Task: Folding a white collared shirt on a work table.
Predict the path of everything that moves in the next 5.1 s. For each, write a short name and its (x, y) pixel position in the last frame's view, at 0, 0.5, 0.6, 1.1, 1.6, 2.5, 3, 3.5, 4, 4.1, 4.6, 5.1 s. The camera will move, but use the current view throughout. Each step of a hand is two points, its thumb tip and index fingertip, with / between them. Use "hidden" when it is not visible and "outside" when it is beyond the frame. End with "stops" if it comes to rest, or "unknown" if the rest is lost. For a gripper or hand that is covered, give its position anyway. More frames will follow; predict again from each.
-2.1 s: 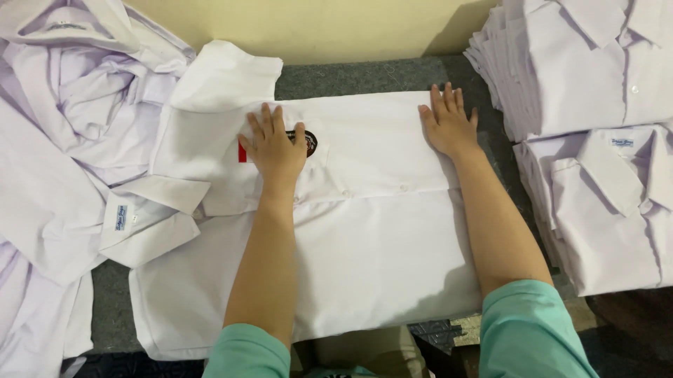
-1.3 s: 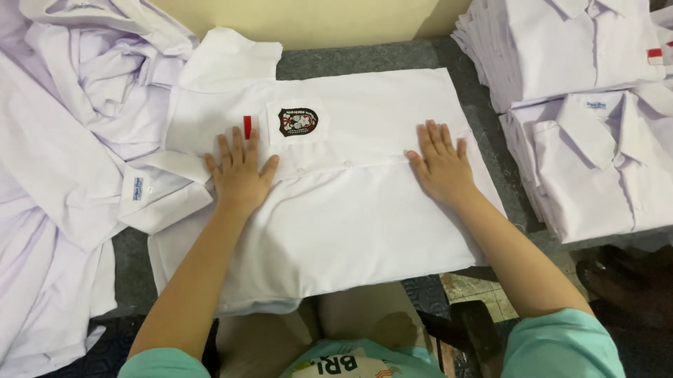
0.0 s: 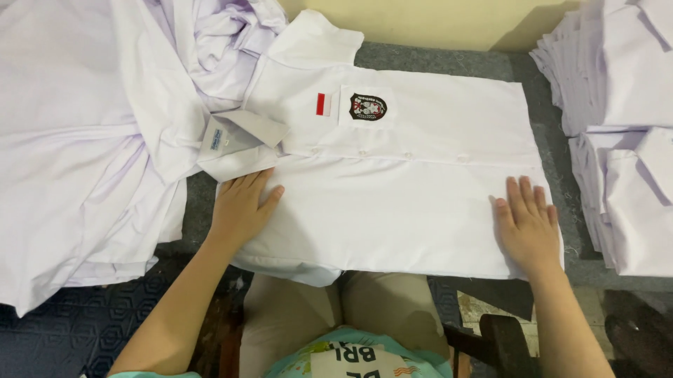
white collared shirt with chest badge: (379, 163) (379, 165) (381, 167) (382, 176) (375, 199) (358, 97) (356, 107) (361, 97) (357, 125) (360, 125) (365, 161) (371, 175)
left hand: (279, 189)/(271, 167) (231, 222)/(213, 212) (232, 219)/(218, 229) (207, 215)/(201, 202) (186, 257)/(175, 259) outside (219, 181)/(201, 146) (198, 88)/(196, 102) (228, 149)/(223, 156) (245, 200)/(243, 178) (215, 235)/(226, 240) (223, 204)/(216, 225)
right hand: (499, 197)/(511, 176) (551, 248)/(563, 251) (547, 245)/(570, 251) (567, 255)/(581, 241) (595, 274)/(565, 262) (540, 79)/(551, 74) (506, 179)/(509, 160) (544, 108)/(540, 108) (512, 180)/(509, 189) (507, 193)/(503, 197) (531, 254)/(527, 240) (567, 229)/(562, 223)

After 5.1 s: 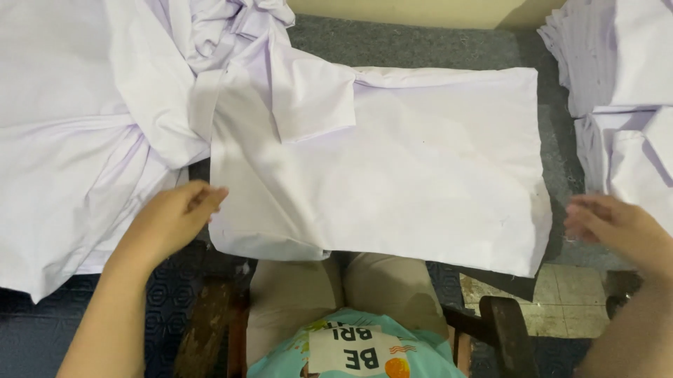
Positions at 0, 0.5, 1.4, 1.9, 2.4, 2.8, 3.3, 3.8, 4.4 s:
white collared shirt with chest badge: (373, 160) (378, 160) (384, 150) (383, 147) (385, 145) (382, 150) (379, 154) (389, 147) (378, 128)
left hand: (225, 192)/(220, 212) (293, 67)/(276, 40) outside (297, 18)/(275, 44) outside (273, 37)/(271, 19) (269, 20)/(259, 36) (263, 11)/(259, 18) (255, 102)/(236, 77)
right hand: (572, 210)/(568, 204) (530, 95)/(541, 92) (534, 59)/(528, 54) (529, 64)/(524, 59) (530, 66)/(526, 60) (524, 73)/(528, 59) (530, 65)/(532, 63) (534, 57)/(536, 53) (530, 121)/(545, 109)

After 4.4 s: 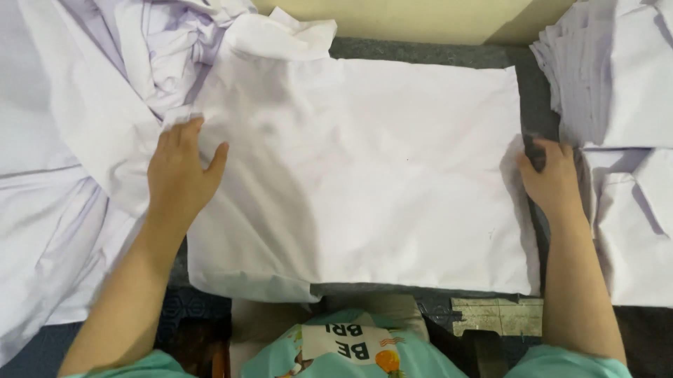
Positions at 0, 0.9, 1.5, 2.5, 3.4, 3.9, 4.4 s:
white collared shirt with chest badge: (357, 170) (353, 182) (352, 189) (357, 183) stops
left hand: (223, 147)/(200, 121) (194, 221)/(192, 233) (193, 231)/(192, 224) (241, 237)/(217, 206) (344, 234)/(334, 197) (244, 217)/(230, 188) (312, 203)/(301, 166)
right hand: (520, 156)/(536, 142) (538, 264)/(551, 262) (542, 264)/(557, 267) (429, 233)/(451, 205) (359, 257)/(362, 219) (510, 222)/(536, 205) (300, 214)/(306, 177)

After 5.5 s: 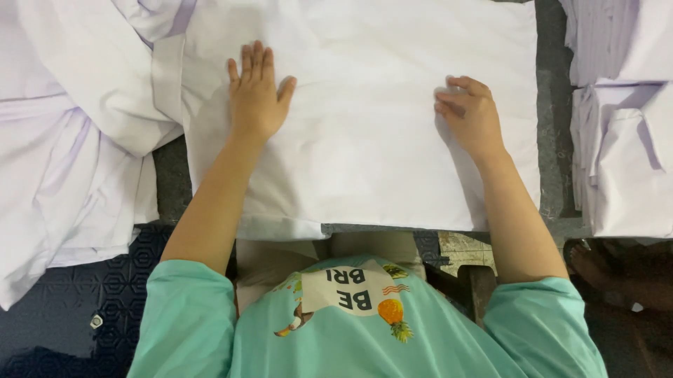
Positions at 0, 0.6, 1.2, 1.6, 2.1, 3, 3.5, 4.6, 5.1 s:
left hand: (292, 78)/(266, 48) (280, 76)/(265, 50) (282, 77)/(268, 51) (281, 78)/(268, 52) (282, 80)/(269, 54) (281, 79)/(269, 53) (279, 80)/(267, 54) (258, 67)/(265, 65) (241, 63)/(249, 59)
right hand: (441, 105)/(437, 95) (434, 118)/(434, 111) (554, 107)/(548, 109) (532, 109)/(535, 102) (546, 108)/(541, 106) (489, 94)/(487, 96) (527, 109)/(536, 108) (554, 103)/(539, 126) (469, 108)/(467, 108)

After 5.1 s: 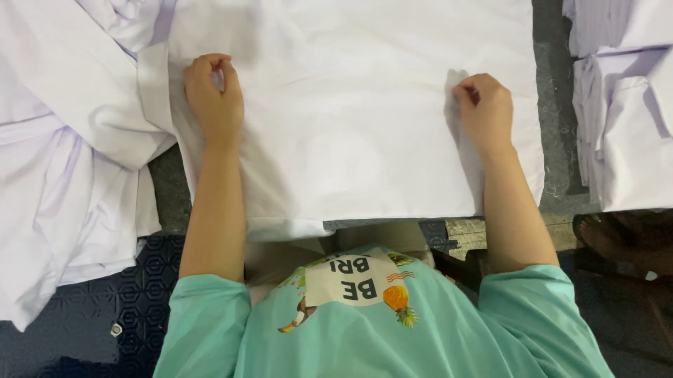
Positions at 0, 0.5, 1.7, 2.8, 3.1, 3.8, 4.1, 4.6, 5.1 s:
left hand: (223, 66)/(230, 62) (243, 76)/(229, 58) (253, 84)/(223, 57) (295, 68)/(277, 35) (281, 15)/outside outside outside outside outside
right hand: (462, 91)/(460, 91) (522, 91)/(533, 64) (285, 81)/(283, 86) (297, 43)/(296, 7) (368, 7)/outside outside outside outside outside

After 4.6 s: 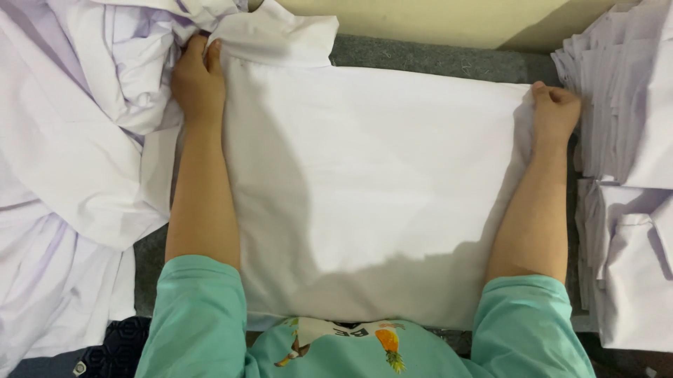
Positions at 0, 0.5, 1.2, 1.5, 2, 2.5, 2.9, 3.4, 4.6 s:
white collared shirt with chest badge: (363, 189) (357, 189) (361, 189) (361, 188) (355, 200) (350, 203) (356, 219) (356, 224) (353, 213)
left hand: (214, 43)/(212, 43) (210, 44)/(210, 52) (209, 44)/(205, 65) (205, 44)/(200, 39) (360, 137)/(338, 97) (250, 161)/(231, 130) (331, 284)/(320, 241) (223, 290)/(207, 254) (182, 277)/(167, 278)
right hand: (538, 83)/(534, 98) (528, 83)/(547, 107) (539, 79)/(547, 104) (534, 83)/(543, 87) (405, 111)/(412, 89) (511, 177)/(532, 158) (329, 296)/(341, 251) (504, 288)/(520, 260) (579, 274)/(572, 315)

